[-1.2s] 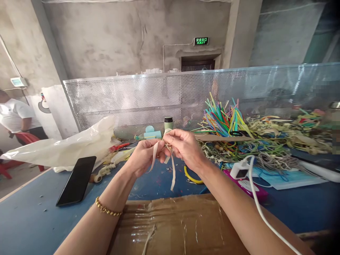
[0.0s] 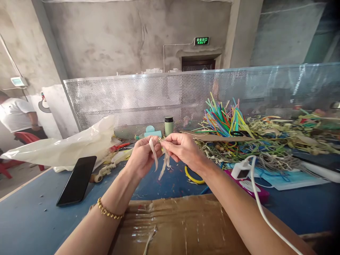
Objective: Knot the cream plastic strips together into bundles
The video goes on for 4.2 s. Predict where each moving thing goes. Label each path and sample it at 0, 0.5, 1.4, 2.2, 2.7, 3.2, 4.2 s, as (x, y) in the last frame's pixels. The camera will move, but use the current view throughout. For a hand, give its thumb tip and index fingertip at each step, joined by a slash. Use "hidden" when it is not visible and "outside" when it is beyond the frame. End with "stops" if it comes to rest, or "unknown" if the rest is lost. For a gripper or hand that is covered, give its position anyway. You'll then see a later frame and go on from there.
left hand: (162, 138)/(157, 144) (165, 137)/(161, 144) (163, 138)/(158, 143) (161, 137)/(159, 142) (163, 138)/(162, 143) (162, 139)/(161, 144) (168, 145)/(166, 147)
right hand: (160, 143)/(164, 148) (162, 138)/(165, 144) (161, 139)/(162, 143) (163, 138)/(162, 144) (163, 139)/(165, 145) (163, 141)/(165, 147) (168, 141)/(170, 145)

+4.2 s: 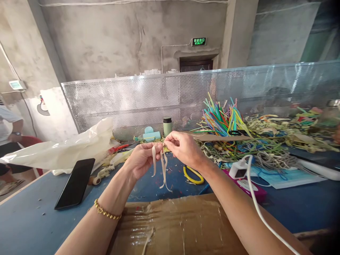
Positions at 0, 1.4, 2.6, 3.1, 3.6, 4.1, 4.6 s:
bundle of cream plastic strips: (162, 154) (166, 160) (161, 153) (162, 152) stops
left hand: (165, 146)/(163, 148) (171, 159)/(170, 162) (159, 145)/(160, 144) (159, 142)/(160, 142) (161, 145)/(161, 139) (161, 145)/(161, 141) (162, 145)/(161, 145)
right hand: (166, 141)/(167, 146) (164, 137)/(161, 140) (167, 150)/(151, 135) (167, 150)/(152, 135) (162, 141)/(165, 149) (159, 147)/(163, 152) (165, 143)/(166, 149)

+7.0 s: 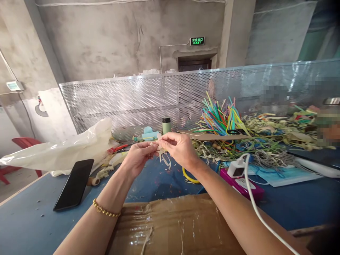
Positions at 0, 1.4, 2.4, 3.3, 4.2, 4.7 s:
left hand: (160, 146)/(159, 147) (158, 145)/(160, 144) (161, 148)/(158, 151) (159, 149)/(155, 152) stops
right hand: (158, 141)/(158, 145) (161, 141)/(161, 144) (157, 147)/(159, 152) (158, 142)/(159, 146) (173, 140)/(173, 145) (159, 154)/(160, 158)

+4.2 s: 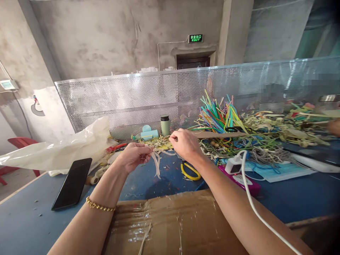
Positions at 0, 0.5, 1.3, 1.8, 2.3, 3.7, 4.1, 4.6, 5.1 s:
bundle of cream plastic strips: (156, 154) (155, 153) (155, 151) (156, 152) (156, 154) (159, 158) (159, 161) stops
left hand: (156, 150)/(153, 152) (156, 149)/(153, 151) (156, 147)/(154, 148) (156, 146)/(154, 150) (159, 149)/(154, 156) (160, 160)/(158, 165) (161, 165)/(158, 168) (159, 165)/(159, 166) (157, 163)/(155, 167)
right hand: (171, 138)/(171, 143) (158, 152)/(159, 156) (162, 152)/(162, 156) (161, 152)/(160, 154) (156, 148)/(154, 148) (161, 150)/(160, 154) (163, 163)/(158, 160) (162, 151)/(161, 153) (167, 156)/(160, 158)

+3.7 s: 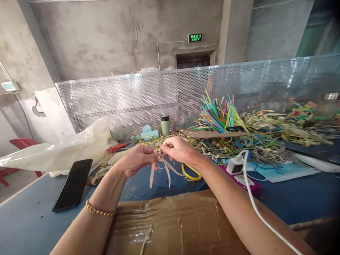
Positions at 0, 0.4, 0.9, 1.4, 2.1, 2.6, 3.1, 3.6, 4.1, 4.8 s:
left hand: (161, 160)/(159, 165) (161, 166)/(159, 169) (159, 166)/(159, 167) (158, 164)/(156, 167) (162, 159)/(160, 163) (163, 163)/(163, 166) (162, 161)/(163, 165) (164, 161)/(161, 165) (159, 156)/(155, 161) (154, 153)/(153, 158)
right hand: (162, 150)/(161, 154) (163, 164)/(158, 161) (163, 152)/(161, 153) (167, 156)/(161, 159) (160, 138)/(163, 133) (162, 140)/(160, 136) (164, 143)/(160, 140) (167, 145)/(161, 141) (161, 158)/(158, 160) (167, 147)/(161, 152)

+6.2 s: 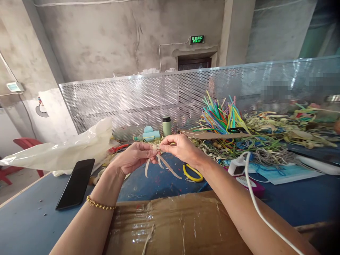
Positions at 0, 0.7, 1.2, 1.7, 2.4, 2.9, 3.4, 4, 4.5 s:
bundle of cream plastic strips: (158, 154) (158, 156) (159, 168) (161, 165) (173, 174) (175, 172) (161, 155) stops
left hand: (160, 153)/(161, 155) (161, 155)/(160, 160) (160, 168)/(161, 171) (165, 167)/(162, 169) (176, 185)/(177, 185) (179, 180)/(179, 180) (165, 154)/(165, 157) (162, 154)/(163, 155) (162, 155)/(161, 160)
right hand: (158, 147)/(160, 150) (155, 148)/(157, 150) (161, 160)/(162, 162) (155, 150)/(155, 153) (162, 132)/(163, 138) (155, 144)/(155, 146) (159, 146)/(160, 153) (163, 150)/(165, 151) (163, 150)/(165, 152)

